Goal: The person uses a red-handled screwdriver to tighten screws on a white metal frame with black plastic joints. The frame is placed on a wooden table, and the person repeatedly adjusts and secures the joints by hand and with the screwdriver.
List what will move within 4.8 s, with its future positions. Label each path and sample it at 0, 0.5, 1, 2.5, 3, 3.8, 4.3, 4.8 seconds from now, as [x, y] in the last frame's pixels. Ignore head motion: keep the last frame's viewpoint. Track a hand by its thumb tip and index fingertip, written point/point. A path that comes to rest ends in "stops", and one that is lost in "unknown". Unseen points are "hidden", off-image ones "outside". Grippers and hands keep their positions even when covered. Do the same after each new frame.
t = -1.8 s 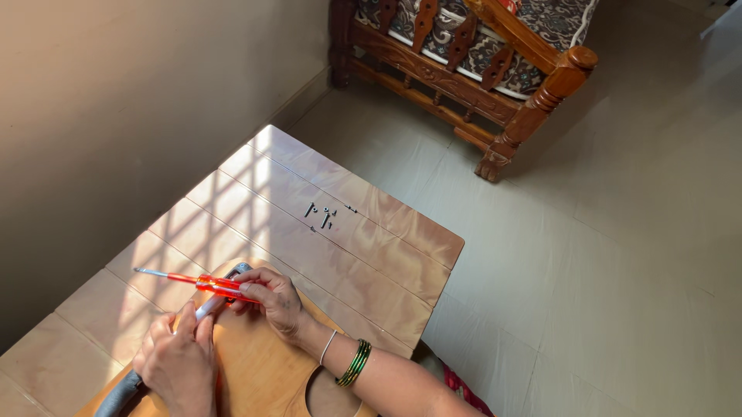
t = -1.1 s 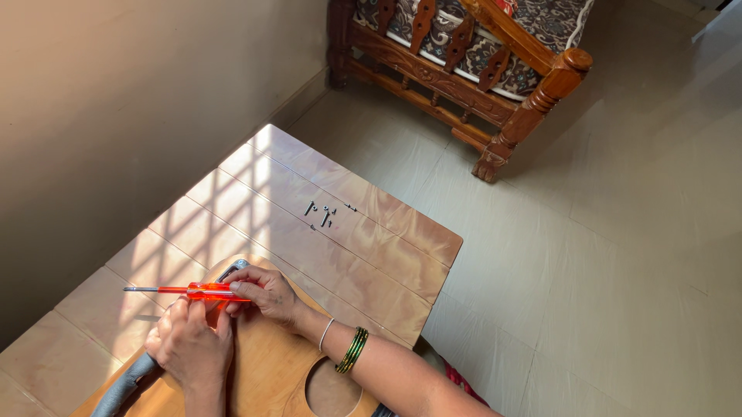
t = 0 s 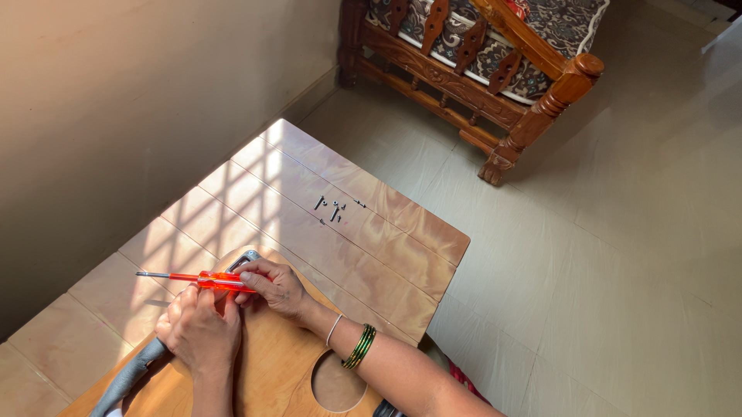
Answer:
red-handled screwdriver: [209, 280] [222, 282] [258, 248] [196, 267] [185, 275] [188, 275] [183, 281] [175, 271]
left hand: [229, 296]/[210, 288] [236, 303]/[219, 300] [236, 299]/[218, 289] [211, 293]/[193, 286] stops
right hand: [244, 274]/[234, 275] [248, 292]/[244, 277] [269, 230]/[276, 201] [204, 251]/[191, 227] [188, 261]/[173, 241] [190, 259]/[177, 239] [186, 268]/[170, 249] [157, 254]/[162, 226]

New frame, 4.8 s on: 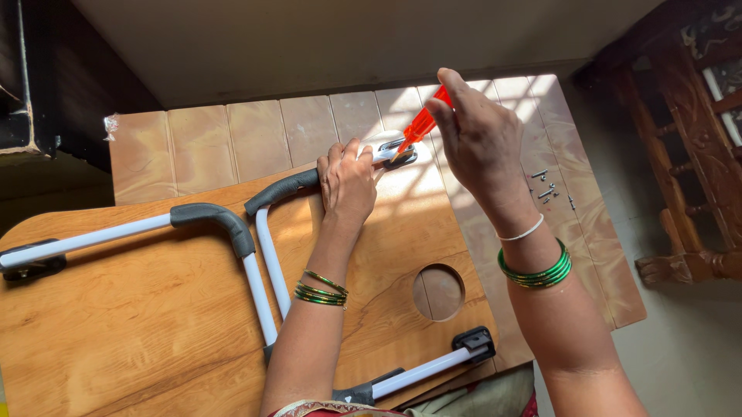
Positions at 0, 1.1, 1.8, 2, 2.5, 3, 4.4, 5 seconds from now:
red-handled screwdriver: [417, 129] [415, 131] [405, 137] [408, 136] [406, 143] [397, 149] [402, 137] [397, 141]
left hand: [378, 168]/[369, 149] [374, 170]/[376, 144] [373, 156]/[382, 139] [371, 158]/[375, 137] [378, 166]/[382, 143] [394, 154]/[392, 149] [374, 169]/[371, 147] [375, 170]/[369, 149]
right hand: [426, 102]/[443, 83] [411, 83]/[415, 86] [382, 83]/[397, 96] [395, 110]/[435, 109] [396, 120]/[417, 114] [372, 125]/[406, 118] [398, 123]/[401, 120] [388, 118]/[406, 111]

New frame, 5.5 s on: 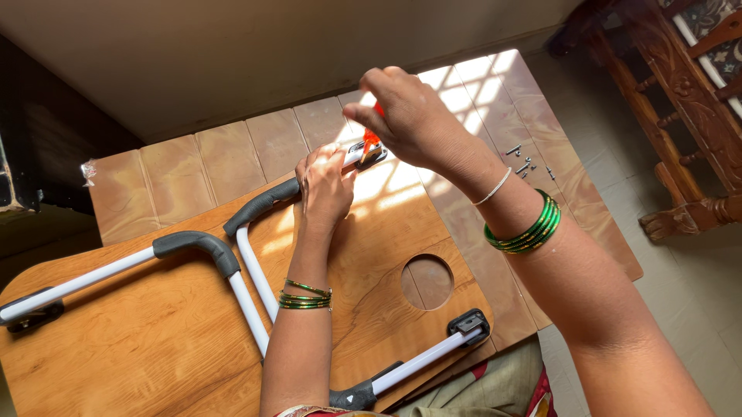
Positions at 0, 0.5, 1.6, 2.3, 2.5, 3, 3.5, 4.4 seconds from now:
left hand: [355, 173]/[345, 151] [357, 169]/[353, 147] [352, 166]/[347, 166] [349, 171]/[354, 170] [350, 173]/[355, 171] [349, 171]/[355, 170] [349, 170]/[354, 169] [323, 152]/[331, 146]
right hand: [348, 114]/[371, 97] [363, 128]/[356, 114] [349, 123]/[383, 108] [345, 117]/[365, 94] [359, 108]/[392, 101] [372, 137]/[356, 113] [365, 121]/[373, 90] [382, 129]/[374, 113]

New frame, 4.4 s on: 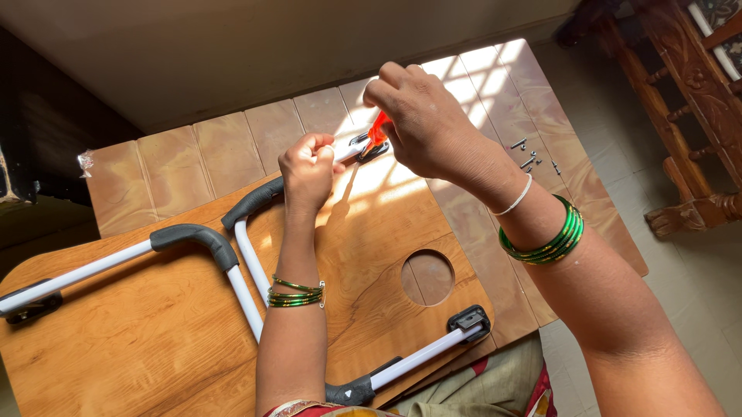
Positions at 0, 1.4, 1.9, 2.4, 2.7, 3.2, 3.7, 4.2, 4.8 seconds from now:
red-handled screwdriver: [378, 131] [373, 134] [380, 141] [377, 135] [385, 138] [383, 135] [384, 139] [386, 138] [454, 166]
left hand: [325, 146]/[333, 140] [330, 150]/[339, 157] [331, 150]/[340, 156] [328, 151]/[340, 154] [329, 151]/[342, 155] [330, 151]/[340, 157] [330, 151]/[340, 156] [330, 157]/[340, 160] [353, 166]/[341, 166]
right hand: [384, 123]/[377, 107] [380, 128]/[383, 111] [365, 130]/[402, 116] [376, 133]/[368, 110] [375, 138]/[405, 118] [379, 142]/[381, 116] [384, 140]/[392, 124] [389, 137]/[399, 133] [475, 173]/[486, 165]

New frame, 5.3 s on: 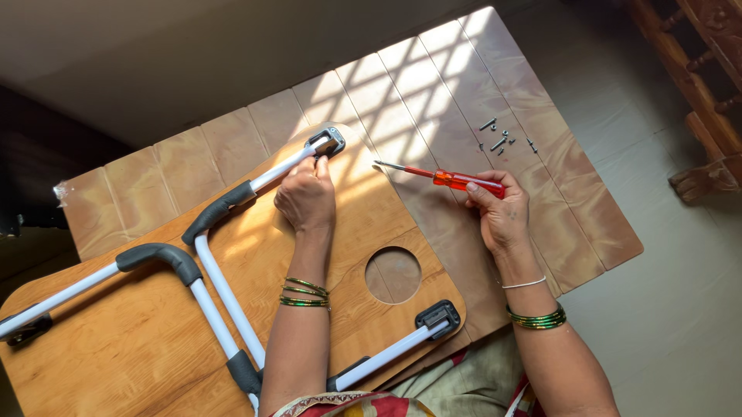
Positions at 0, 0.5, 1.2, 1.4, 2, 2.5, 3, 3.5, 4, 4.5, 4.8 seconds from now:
red-handled screwdriver: [446, 178] [444, 183] [496, 165] [521, 166] [502, 174] [427, 163] [401, 131] [398, 133] [418, 148] [426, 112] [411, 102]
wooden folding lap table with white metal legs: [212, 330] [212, 330] [212, 330] [212, 330] [212, 330] [332, 226] [357, 232] [364, 231] [309, 276] [281, 323] [281, 323]
left hand: [323, 157]/[311, 156] [321, 153]/[317, 162] [452, 174]/[447, 173] [477, 162]/[475, 160] [479, 169]/[478, 163] [305, 169]/[282, 162] [368, 175]/[349, 155] [376, 175]/[364, 148] [399, 186]/[370, 165] [406, 189]/[366, 163] [406, 189]/[356, 147]
right hand: [473, 184]/[481, 175] [471, 189]/[478, 180] [521, 189]/[522, 187] [540, 193]/[542, 190] [527, 200]/[529, 194] [454, 177]/[449, 168] [432, 145]/[425, 139] [427, 144]/[422, 139] [436, 153]/[436, 146] [458, 95]/[470, 83] [428, 65]/[457, 32]

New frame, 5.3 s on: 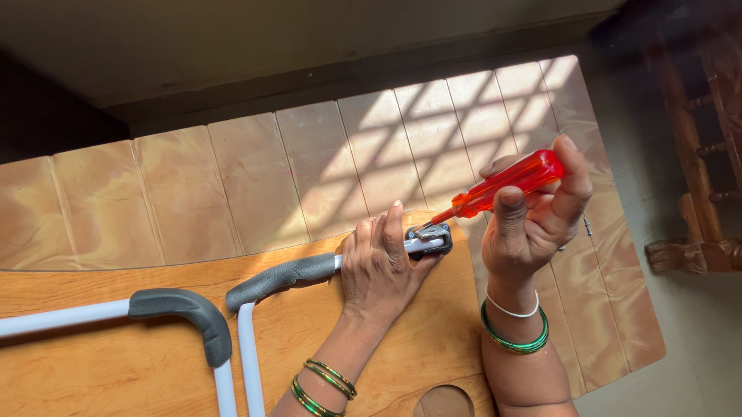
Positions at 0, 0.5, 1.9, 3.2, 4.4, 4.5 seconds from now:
red-handled screwdriver: [481, 198] [474, 200] [462, 240] [449, 259] [485, 243] [488, 237]
left hand: [438, 256]/[396, 201] [439, 256]/[398, 201] [436, 256]/[402, 205] [423, 232]/[426, 215] [430, 253]/[410, 219] [433, 251]/[410, 224]
right hand: [508, 192]/[556, 150] [495, 194]/[537, 153] [476, 215]/[486, 204] [476, 193]/[449, 210] [491, 227]/[508, 207] [490, 203]/[520, 175]

